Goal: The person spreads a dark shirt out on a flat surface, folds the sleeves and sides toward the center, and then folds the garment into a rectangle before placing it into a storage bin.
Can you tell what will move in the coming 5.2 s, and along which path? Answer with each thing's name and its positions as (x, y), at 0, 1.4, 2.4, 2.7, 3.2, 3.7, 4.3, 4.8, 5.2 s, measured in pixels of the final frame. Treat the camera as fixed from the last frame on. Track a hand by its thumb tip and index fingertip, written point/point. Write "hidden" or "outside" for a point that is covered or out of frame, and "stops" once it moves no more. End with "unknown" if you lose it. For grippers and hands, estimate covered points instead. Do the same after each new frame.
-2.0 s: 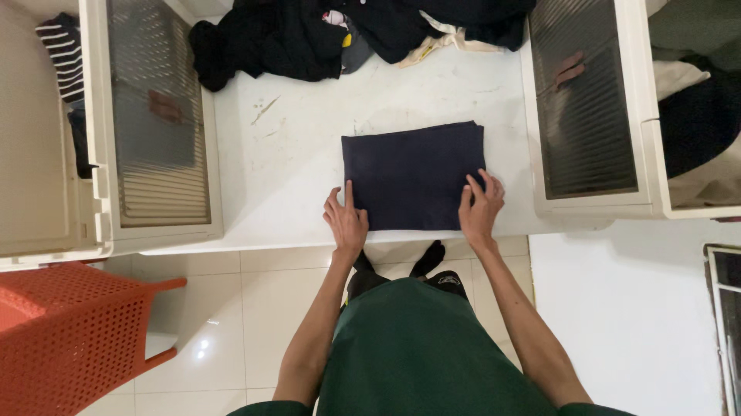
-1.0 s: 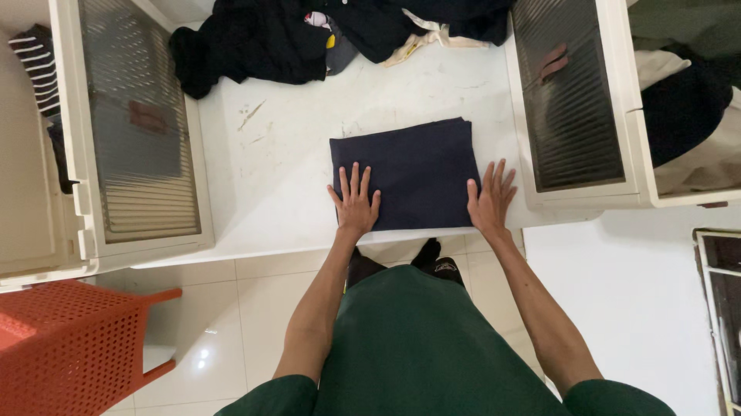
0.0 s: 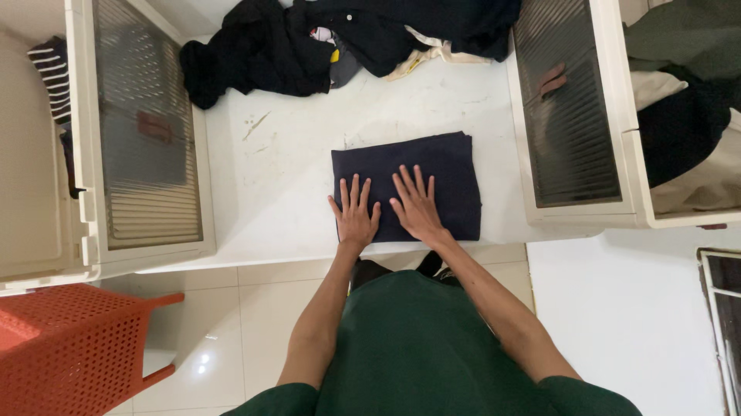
dark navy T-shirt: (406, 190) (406, 190) (411, 188) (423, 180) (442, 176) (447, 171) stops
left hand: (378, 204)/(366, 179) (369, 181)/(340, 146) (378, 202)/(361, 169) (403, 182)/(391, 149) (441, 226)/(444, 191) (426, 218)/(407, 190) (419, 230)/(403, 216) (408, 229)/(402, 227) (411, 227)/(402, 231)
right hand: (395, 200)/(400, 174) (417, 169)/(423, 140) (434, 177)/(448, 149) (457, 184)/(481, 162) (489, 194)/(508, 179) (500, 196)/(507, 191) (504, 198)/(510, 194) stops

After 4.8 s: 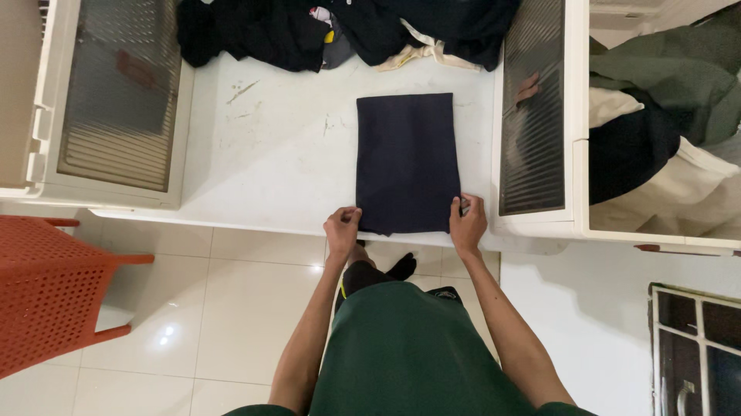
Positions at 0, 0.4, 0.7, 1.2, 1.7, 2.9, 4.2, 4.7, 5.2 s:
dark navy T-shirt: (408, 165) (408, 165) (408, 165) (404, 167) (402, 168) (406, 168) (398, 189) (396, 177) (397, 175)
left hand: (359, 210)/(355, 208) (363, 209)/(356, 212) (364, 212)/(355, 212) (362, 213)/(352, 213) (363, 220)/(362, 206) (354, 212)/(353, 198) (346, 193)/(343, 201) (345, 156)/(346, 159) (351, 154)/(347, 150)
right hand: (457, 198)/(463, 196) (456, 199)/(462, 197) (456, 199)/(462, 198) (451, 206)/(457, 203) (448, 207)/(455, 207) (459, 215)/(454, 199) (446, 193)/(448, 202) (444, 149)/(449, 145) (442, 142)/(451, 142)

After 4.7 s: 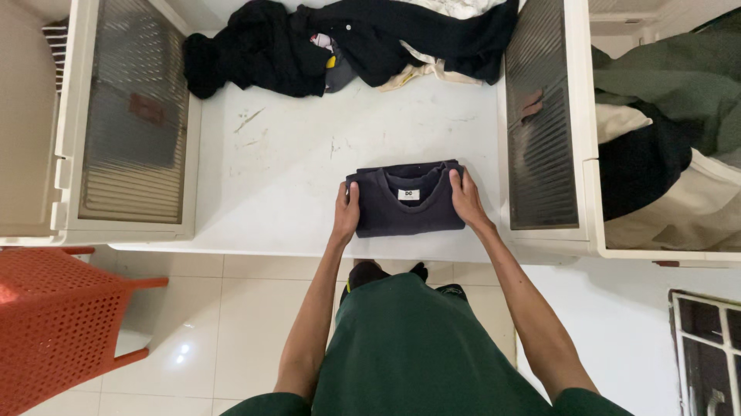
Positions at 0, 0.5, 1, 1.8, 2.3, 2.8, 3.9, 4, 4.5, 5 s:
left hand: (355, 185)/(355, 187) (360, 182)/(355, 177) (359, 194)/(343, 182) (406, 202)/(380, 174) (405, 206)/(381, 180) (400, 242)/(390, 216) (413, 229)/(387, 186) (413, 228)/(388, 184) (368, 252)/(350, 229) (364, 222)/(343, 214)
right hand: (453, 172)/(457, 165) (450, 164)/(458, 162) (447, 178)/(456, 168) (417, 196)/(433, 170) (419, 196)/(436, 171) (432, 230)/(445, 205) (426, 212)/(444, 178) (427, 212)/(444, 178) (435, 231)/(446, 208) (451, 210)/(457, 204)

